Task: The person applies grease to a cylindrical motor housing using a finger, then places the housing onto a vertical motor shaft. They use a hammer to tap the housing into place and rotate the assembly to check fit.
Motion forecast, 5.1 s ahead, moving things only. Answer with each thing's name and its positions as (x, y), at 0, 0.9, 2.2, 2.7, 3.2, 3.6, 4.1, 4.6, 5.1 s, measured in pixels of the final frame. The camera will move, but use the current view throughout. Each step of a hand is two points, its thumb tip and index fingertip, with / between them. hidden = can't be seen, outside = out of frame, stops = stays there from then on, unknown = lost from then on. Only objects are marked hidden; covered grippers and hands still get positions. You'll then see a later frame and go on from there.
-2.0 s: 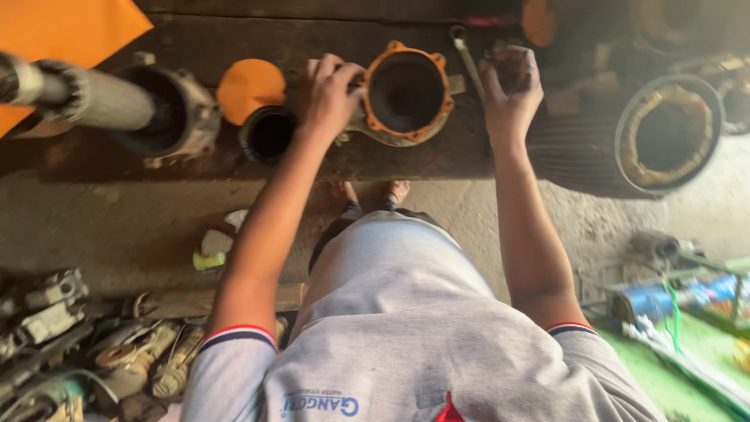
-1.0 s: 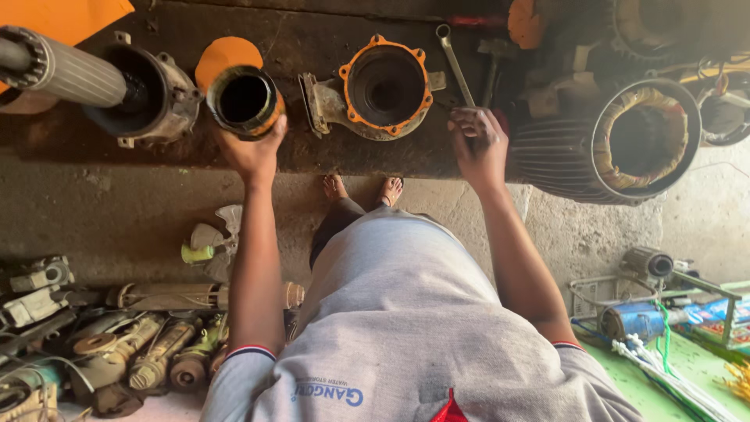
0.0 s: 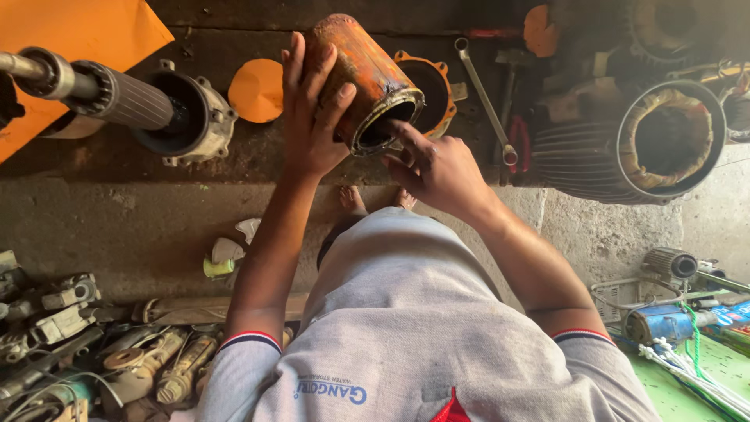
orange grease can: (363, 84) (364, 85) (306, 77) (280, 70) (281, 72) (288, 69) (306, 69) (353, 75) (382, 81)
left hand: (379, 114)/(352, 84) (363, 103)/(365, 93) (339, 113)/(264, 51) (314, 97)/(243, 69) (316, 100)/(244, 70) (325, 99)/(250, 58) (341, 108)/(271, 53) (380, 114)/(317, 40) (396, 121)/(364, 63)
right hand: (387, 168)/(387, 126) (363, 165)/(367, 140) (451, 159)/(450, 127) (456, 160)/(460, 121) (456, 154)/(462, 117) (457, 156)/(461, 118) (447, 161)/(446, 123) (456, 147)/(456, 109) (441, 159)/(448, 118)

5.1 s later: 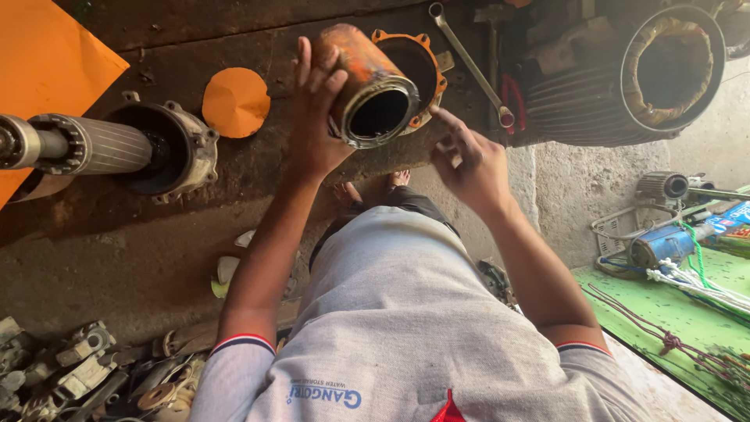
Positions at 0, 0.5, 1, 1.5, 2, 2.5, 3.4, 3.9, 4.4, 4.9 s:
orange grease can: (363, 87) (384, 82) (384, 84) (383, 82) (385, 79) (353, 79) (337, 81) stops
left hand: (383, 120)/(341, 70) (383, 114)/(381, 90) (384, 112)/(378, 85) (389, 110)/(381, 91) (382, 108)/(388, 92) (373, 116)/(326, 63) (361, 111)/(302, 57) stops
right hand: (436, 151)/(436, 109) (376, 159)/(373, 143) (389, 159)/(388, 131) (391, 160)/(392, 131) (395, 157)/(387, 136) (454, 133)/(445, 115) (400, 148)/(403, 110) (388, 157)/(392, 109) (389, 145)/(389, 105) (387, 143)/(391, 101)

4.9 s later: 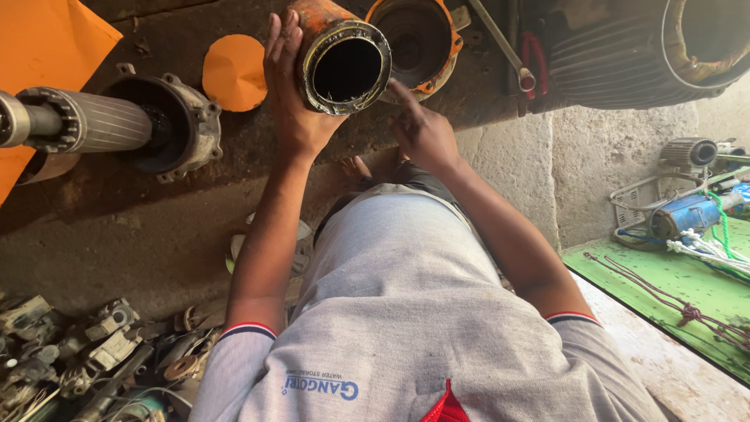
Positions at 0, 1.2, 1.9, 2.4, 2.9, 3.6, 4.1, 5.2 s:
orange grease can: (337, 56) (341, 58) (344, 59) (344, 59) (347, 61) (341, 58) (340, 65) (365, 76)
left hand: (366, 90)/(296, 34) (368, 93)/(301, 35) (368, 94)/(303, 34) (368, 94)/(302, 34) (371, 96)/(304, 34) (371, 88)/(294, 39) (373, 88)/(292, 53) (375, 104)/(354, 84)
right hand: (392, 125)/(395, 80) (408, 133)/(424, 84) (406, 124)/(424, 75) (424, 118)/(434, 82) (448, 98)/(440, 77) (429, 125)/(421, 93) (427, 121)/(411, 84) (401, 162)/(383, 133)

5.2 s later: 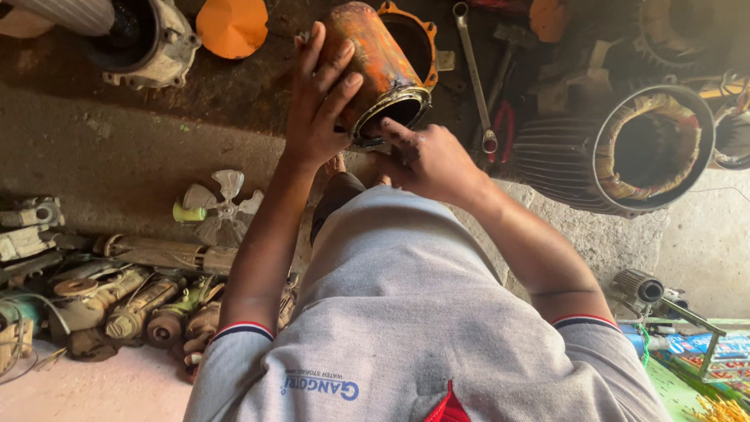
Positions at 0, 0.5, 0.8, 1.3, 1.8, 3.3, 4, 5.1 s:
orange grease can: (371, 74) (380, 73) (381, 71) (370, 73) (366, 73) (385, 68) (391, 74) (384, 72)
left hand: (372, 104)/(359, 75) (380, 110)/(374, 84) (382, 106)/(377, 85) (387, 109)/(355, 67) (378, 99)/(348, 63) (391, 98)/(366, 57) (394, 107)/(371, 58) (393, 103)/(359, 50)
right hand: (376, 165)/(369, 132) (392, 154)/(397, 122) (391, 156)/(392, 128) (456, 129)/(450, 96) (481, 107)/(472, 74) (446, 132)/(466, 85) (459, 125)/(478, 79) (471, 131)/(479, 95)

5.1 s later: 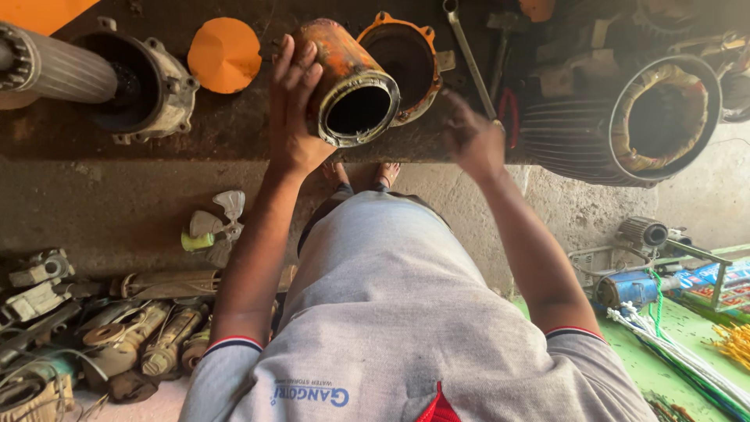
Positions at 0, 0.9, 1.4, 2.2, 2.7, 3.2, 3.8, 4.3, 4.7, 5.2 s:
orange grease can: (347, 82) (343, 72) (337, 65) (347, 69) (331, 66) stops
left hand: (363, 109)/(316, 67) (362, 103)/(313, 57) (350, 94)/(323, 69) (350, 99)/(340, 70) (352, 97)/(295, 40) (358, 100)/(296, 45) (354, 103)/(288, 44) stops
right hand: (448, 117)/(449, 81) (459, 86)/(456, 46) (380, 143)/(380, 94) (355, 151)/(353, 118) (439, 71)/(446, 30) (414, 70)/(419, 25) (398, 80)/(381, 48) (405, 78)/(389, 43) (407, 84)/(388, 71) (399, 86)/(381, 70)

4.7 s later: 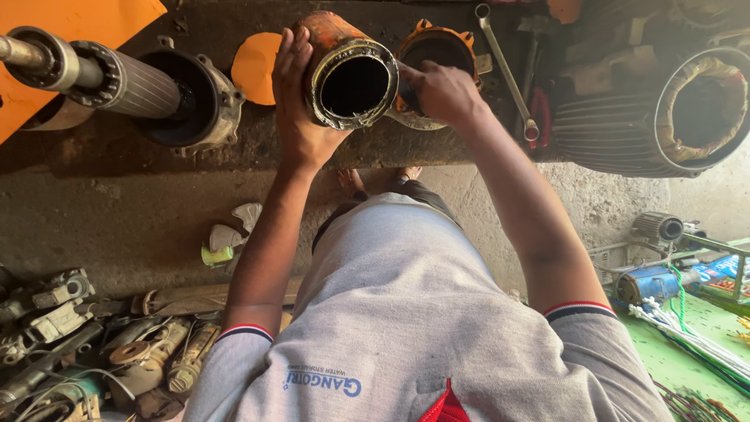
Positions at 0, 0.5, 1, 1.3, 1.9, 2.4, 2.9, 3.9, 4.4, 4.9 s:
orange grease can: (345, 71) (346, 69) (346, 68) (348, 70) (355, 71) (358, 72) (363, 75) (369, 70) (368, 67) (348, 62)
left hand: (372, 105)/(307, 48) (372, 105)/(307, 45) (373, 105)/(307, 45) (374, 105)/(309, 42) (377, 103)/(317, 43) (376, 108)/(319, 41) (378, 106)/(343, 66) (374, 98)/(364, 79) (375, 97)/(364, 73) (372, 94)/(324, 48)
right hand: (421, 86)/(403, 74) (414, 88)/(396, 73) (428, 95)/(399, 86) (430, 105)/(398, 93) (389, 138)/(398, 105) (390, 144)/(394, 110) (412, 154)/(411, 125) (379, 170)/(385, 118) (383, 164)/(396, 113) (450, 95)/(464, 55)

